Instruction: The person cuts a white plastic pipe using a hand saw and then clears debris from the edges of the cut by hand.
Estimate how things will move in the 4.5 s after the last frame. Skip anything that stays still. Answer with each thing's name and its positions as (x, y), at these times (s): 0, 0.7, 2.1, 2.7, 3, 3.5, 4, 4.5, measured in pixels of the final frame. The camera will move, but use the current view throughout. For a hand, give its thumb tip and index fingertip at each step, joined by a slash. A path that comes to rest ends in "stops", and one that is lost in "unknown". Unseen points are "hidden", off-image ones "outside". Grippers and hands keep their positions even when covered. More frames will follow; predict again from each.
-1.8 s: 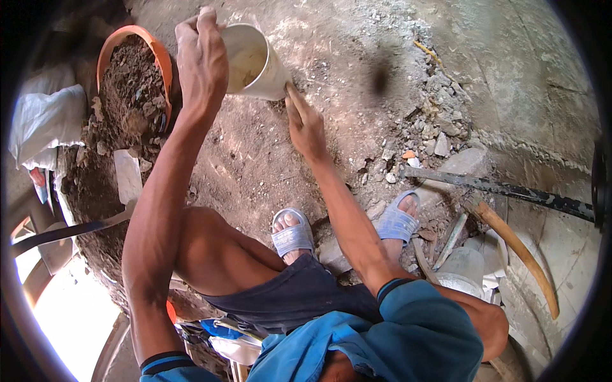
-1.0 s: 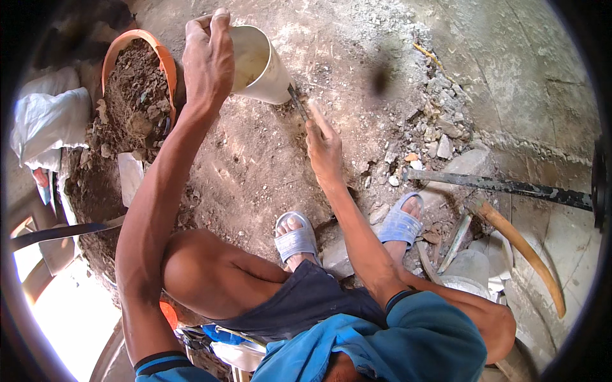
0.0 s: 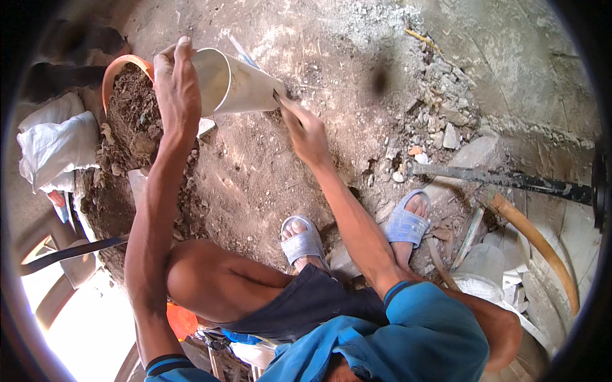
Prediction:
dark metal hacksaw blade: (281, 101) (284, 111) (275, 106) (290, 108) (281, 108) (276, 86) (288, 111) (275, 81)
left hand: (182, 38)/(184, 48) (176, 40)/(179, 52) (181, 41)/(180, 49) (163, 70)/(173, 61) (297, 212)/(282, 198) (318, 221)/(306, 202) (314, 221)/(300, 201) (319, 220)/(305, 200)
right hand: (287, 114)/(280, 98) (298, 131)/(295, 117) (273, 109)/(279, 118) (300, 130)/(301, 139) (291, 124)/(294, 133) (292, 112)/(294, 124) (294, 130)/(298, 135) (288, 108)/(292, 117)

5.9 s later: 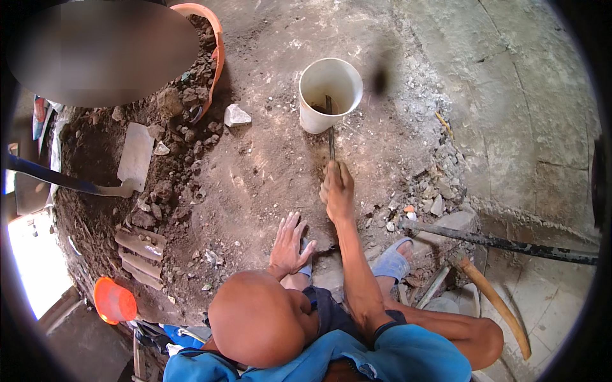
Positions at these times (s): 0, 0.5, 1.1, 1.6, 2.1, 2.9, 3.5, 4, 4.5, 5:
dark metal hacksaw blade: (331, 139) (334, 107) (330, 104) (339, 139) (335, 141) (328, 145) (323, 138) (324, 137) (331, 104) (325, 145)
right hand: (333, 153)/(328, 163) (335, 135)/(327, 146) (332, 129)/(326, 138) (339, 154)/(335, 152) (339, 132)/(334, 132) (332, 170)/(321, 175) (328, 150)/(322, 156) (322, 156)/(316, 162) (331, 141)/(323, 149) (325, 169)/(318, 177)

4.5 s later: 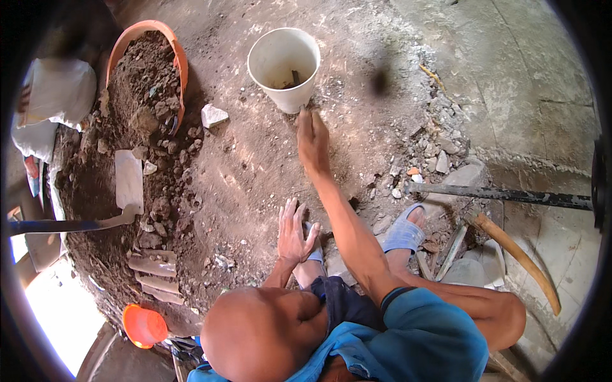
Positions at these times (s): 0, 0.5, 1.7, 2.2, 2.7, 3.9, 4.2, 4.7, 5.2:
dark metal hacksaw blade: (296, 81) (301, 124) (305, 111) (292, 81) (311, 109) (293, 78) (295, 78) (301, 124) (296, 79)
right hand: (305, 119)/(301, 129) (306, 149)/(302, 158) (306, 123)/(302, 130) (298, 114)/(294, 126) (315, 119)/(311, 131) (307, 119)/(302, 130) (305, 119)/(301, 130) (304, 138)/(297, 150) (305, 107)/(298, 122)

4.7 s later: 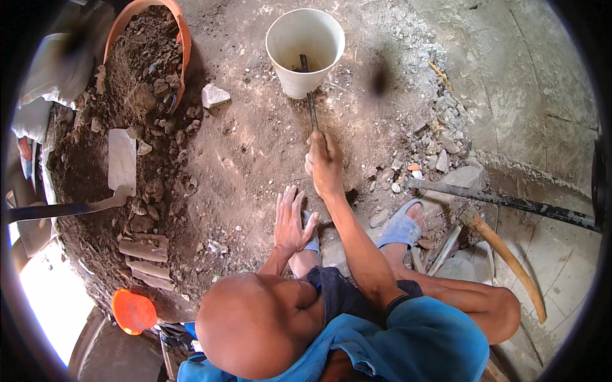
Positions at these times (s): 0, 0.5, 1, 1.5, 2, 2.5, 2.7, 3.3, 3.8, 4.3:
dark metal hacksaw blade: (312, 110) (312, 63) (310, 106) (309, 63) (307, 69) (305, 68) (303, 74) (300, 93) (307, 105) (306, 74)
left hand: (316, 215)/(302, 191) (319, 217)/(305, 193) (318, 214)/(302, 190) (318, 216)/(303, 192) (319, 216)/(304, 192) (259, 126)/(230, 92) outside (282, 33)/(291, 26) (273, 29)/(282, 21) (287, 35)/(295, 27)
right hand: (314, 124)/(305, 135) (319, 93)/(309, 107) (312, 118)/(304, 126) (313, 102)/(303, 114) (312, 100)/(304, 111) (310, 94)/(302, 102) (309, 92)/(296, 103) (301, 99)/(292, 107) (310, 120)/(302, 136) (314, 100)/(306, 113)

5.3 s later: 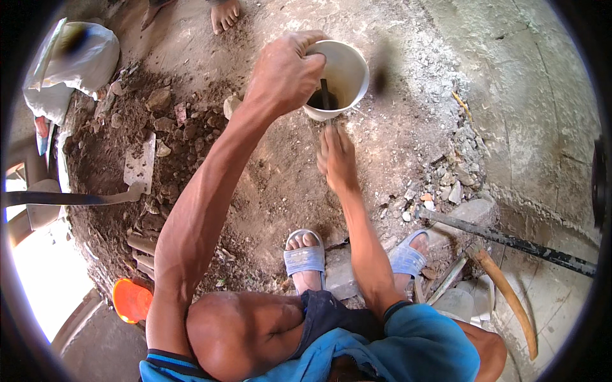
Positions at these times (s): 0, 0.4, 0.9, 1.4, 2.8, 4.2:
dark metal hacksaw blade: (325, 99) (327, 131) (324, 98) (327, 134) (325, 125) hidden
left hand: (317, 58)/(324, 48) (311, 59)/(319, 45) (316, 56)/(324, 42) (314, 54)/(320, 40) (316, 56)/(319, 44) (358, 117)/(326, 112)
right hand: (330, 128)/(321, 138) (333, 151)/(325, 161) (332, 126)/(322, 133) (333, 154)/(325, 164) (329, 140)/(323, 153) (335, 116)/(325, 130)

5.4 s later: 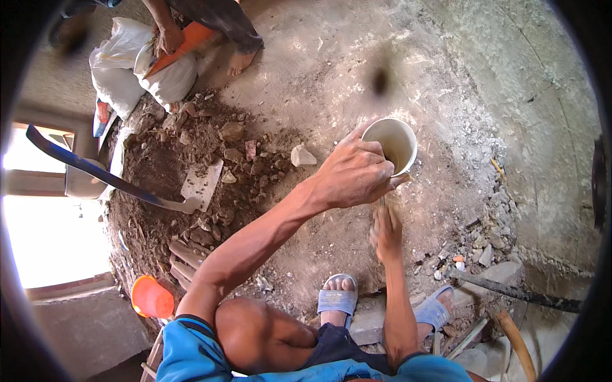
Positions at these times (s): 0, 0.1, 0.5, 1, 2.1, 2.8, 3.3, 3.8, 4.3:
dark metal hacksaw blade: (383, 201) (383, 198) (379, 150) (383, 198) (379, 183) (379, 150) (373, 196) (380, 148) (372, 197)
left hand: (391, 181)/(378, 178) (392, 182)/(381, 178) (398, 181)/(379, 177) (399, 181)/(380, 178) (394, 178)/(381, 172) (390, 174)/(391, 164) stops
right hand: (386, 207)/(378, 214) (385, 202)/(377, 211) (380, 195)/(377, 201) (382, 209)/(381, 212) (381, 190)/(372, 202) (378, 185)/(368, 194) (372, 217)/(363, 226) (377, 181)/(367, 190) (370, 209)/(361, 219)

